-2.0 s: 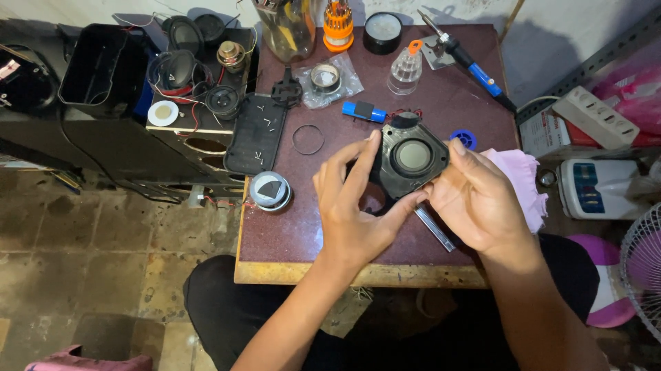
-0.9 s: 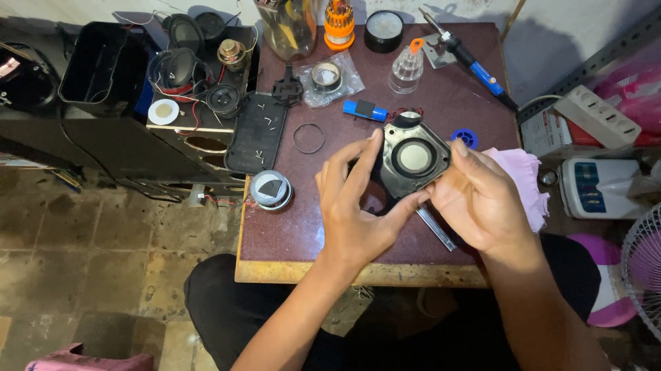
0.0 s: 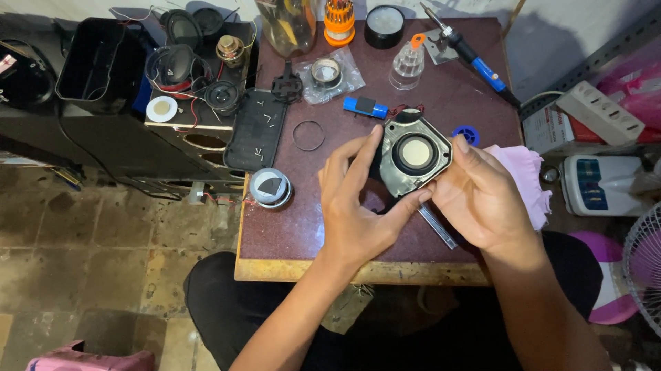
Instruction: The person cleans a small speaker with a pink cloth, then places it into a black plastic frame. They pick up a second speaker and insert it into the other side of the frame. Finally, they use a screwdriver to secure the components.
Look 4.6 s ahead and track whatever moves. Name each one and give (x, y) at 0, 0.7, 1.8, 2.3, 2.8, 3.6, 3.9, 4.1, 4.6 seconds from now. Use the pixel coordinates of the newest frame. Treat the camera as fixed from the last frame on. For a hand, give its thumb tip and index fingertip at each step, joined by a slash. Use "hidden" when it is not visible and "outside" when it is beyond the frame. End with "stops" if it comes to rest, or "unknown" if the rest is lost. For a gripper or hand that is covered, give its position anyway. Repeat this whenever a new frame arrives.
black plastic speaker frame: (403, 159) (401, 158) (400, 159) (399, 159) (396, 157) (397, 177) (392, 197) (395, 204) (403, 205)
left hand: (428, 190)/(378, 128) (427, 190)/(376, 128) (427, 186)/(377, 128) (423, 183)/(377, 131) (418, 178)/(380, 131) (376, 180)/(400, 146) (370, 175)/(389, 154) (373, 177)/(399, 162) (392, 197)/(410, 171)
right hand: (456, 137)/(415, 131) (454, 138)/(418, 135) (454, 137)/(419, 133) (454, 140)/(420, 141) (454, 137)/(428, 133) (385, 219)/(391, 173) (421, 180)/(426, 157) (416, 182)/(446, 121) (412, 192)/(430, 130)

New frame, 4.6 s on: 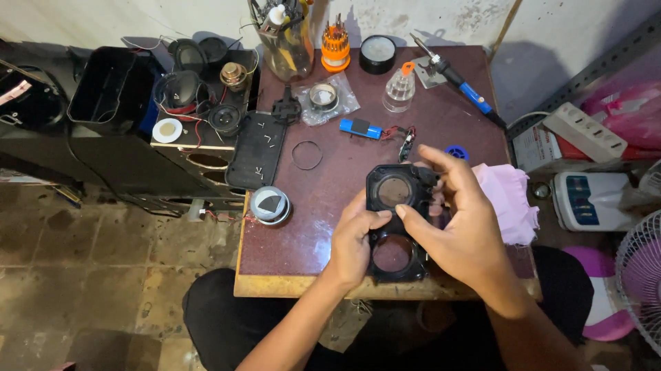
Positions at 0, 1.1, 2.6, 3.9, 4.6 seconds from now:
black plastic lattice bracket: (286, 108) (286, 108) (286, 108) hidden (286, 93)
left hand: (387, 214)/(404, 189) (388, 216)/(408, 175) (354, 182)/(371, 168) (346, 174)/(368, 180) (340, 181)/(358, 173)
right hand: (405, 208)/(420, 152) (401, 207)/(413, 163) (411, 176)/(430, 137) (278, 115)/(287, 111) (284, 96)/(288, 97)

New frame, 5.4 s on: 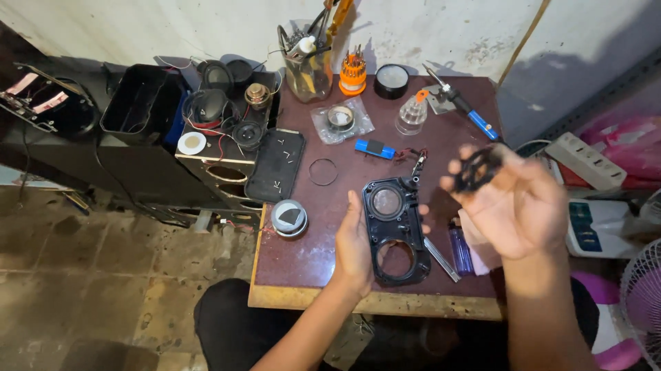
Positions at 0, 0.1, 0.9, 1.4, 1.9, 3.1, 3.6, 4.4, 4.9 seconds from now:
black plastic speaker frame: (393, 231) (394, 230) (396, 222) (393, 221) (393, 222) (398, 220) stops
black plastic lattice bracket: (477, 170) (454, 191) (411, 195) (415, 199) (432, 194) (407, 206) (396, 203) stops
left hand: (352, 191)/(411, 192) (354, 191)/(410, 191) (351, 186)/(396, 177) (350, 188)/(395, 179) (352, 195)/(389, 184) (360, 196)/(395, 182) (365, 199)/(397, 186) (366, 198)/(398, 188) (364, 189)/(394, 179)
right hand: (510, 162)/(491, 158) (472, 174)/(465, 177) (414, 221)/(420, 182) (417, 225)/(424, 187) (425, 218)/(449, 165) (391, 225)/(421, 184) (384, 220)/(414, 182) (385, 215)/(410, 179) (389, 222)/(415, 181)

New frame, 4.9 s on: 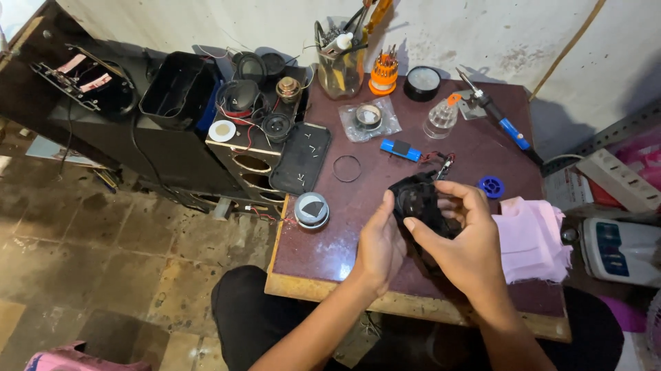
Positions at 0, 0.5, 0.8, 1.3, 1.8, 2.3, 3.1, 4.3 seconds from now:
black plastic speaker frame: (423, 221) (424, 218) (423, 219) (423, 217) (418, 216) (416, 215) (412, 208) (413, 209)
black plastic lattice bracket: (419, 204) (417, 202) (416, 202) (412, 201) (403, 200) (396, 194) stops
left hand: (388, 188)/(418, 181) (381, 191)/(416, 184) (380, 191)/(415, 185) (388, 195)/(415, 189) (418, 204)/(419, 195) (407, 201)/(416, 183) (406, 205)/(398, 169) (402, 198)/(410, 177)
right hand: (410, 223)/(441, 185) (403, 220)/(433, 181) (406, 222)/(430, 186) (406, 222)/(425, 187) (414, 222)/(421, 186) (405, 245)/(426, 190) (408, 233)/(433, 183) (403, 225)/(425, 189)

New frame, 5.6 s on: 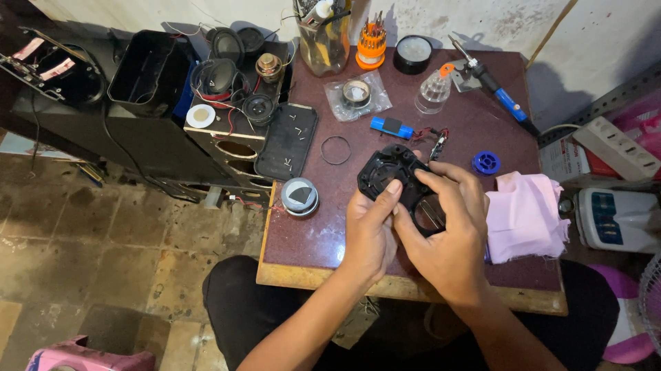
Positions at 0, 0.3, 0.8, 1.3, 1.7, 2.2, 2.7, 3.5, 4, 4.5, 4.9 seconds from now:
black plastic speaker frame: (406, 192) (405, 191) (407, 194) (408, 193) (407, 194) (409, 195) (409, 195) (421, 197) stops
black plastic lattice bracket: (385, 174) (383, 175) (386, 177) (388, 178) (387, 178) (390, 178) (391, 178) (407, 185) stops
left hand: (397, 185)/(399, 169) (395, 183)/(381, 143) (400, 186)/(390, 147) (400, 186)/(395, 157) (399, 185)/(403, 162) (401, 185)/(401, 165) (401, 185)/(405, 165) (357, 176)/(414, 157) (379, 185)/(419, 159) stops
right hand: (400, 203)/(420, 171) (401, 203)/(418, 173) (399, 203)/(415, 173) (399, 204)/(408, 175) (402, 204)/(410, 184) (406, 202)/(410, 182) (407, 200)/(411, 182) (406, 200)/(424, 184) (403, 206)/(425, 189) (397, 204)/(423, 191) (399, 203)/(424, 185)

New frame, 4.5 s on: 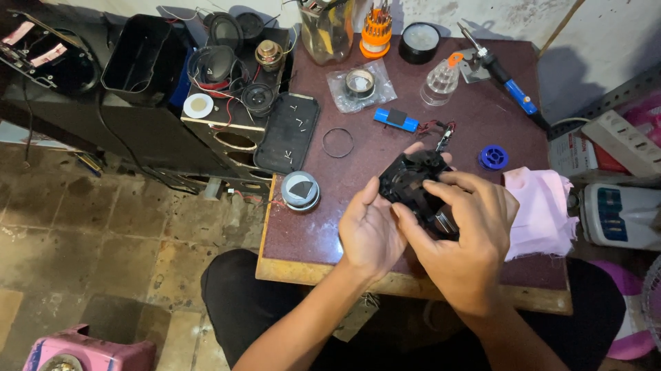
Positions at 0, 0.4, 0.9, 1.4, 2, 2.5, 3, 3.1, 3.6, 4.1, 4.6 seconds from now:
black plastic speaker frame: (424, 194) (424, 192) (425, 195) (425, 196) (425, 193) (423, 192) (424, 191) (423, 188) (467, 187) (476, 184) (477, 184)
left hand: (377, 179)/(421, 149) (381, 179)/(423, 148) (380, 181)/(422, 150) (380, 180)/(426, 150) (380, 180)/(423, 151) (415, 212)/(417, 170) (416, 213)/(419, 168) (417, 212)/(410, 164) (467, 246)/(455, 161) (492, 236)/(483, 176) (488, 235)/(472, 171)
right hand: (401, 197)/(429, 185) (403, 196)/(430, 178) (397, 199)/(431, 182) (399, 196)/(431, 185) (400, 198)/(432, 184) (417, 199)/(430, 182) (409, 195)/(433, 181) (400, 192)/(432, 177) (472, 200)/(485, 174) (518, 184)/(471, 158) (519, 182)/(473, 154)

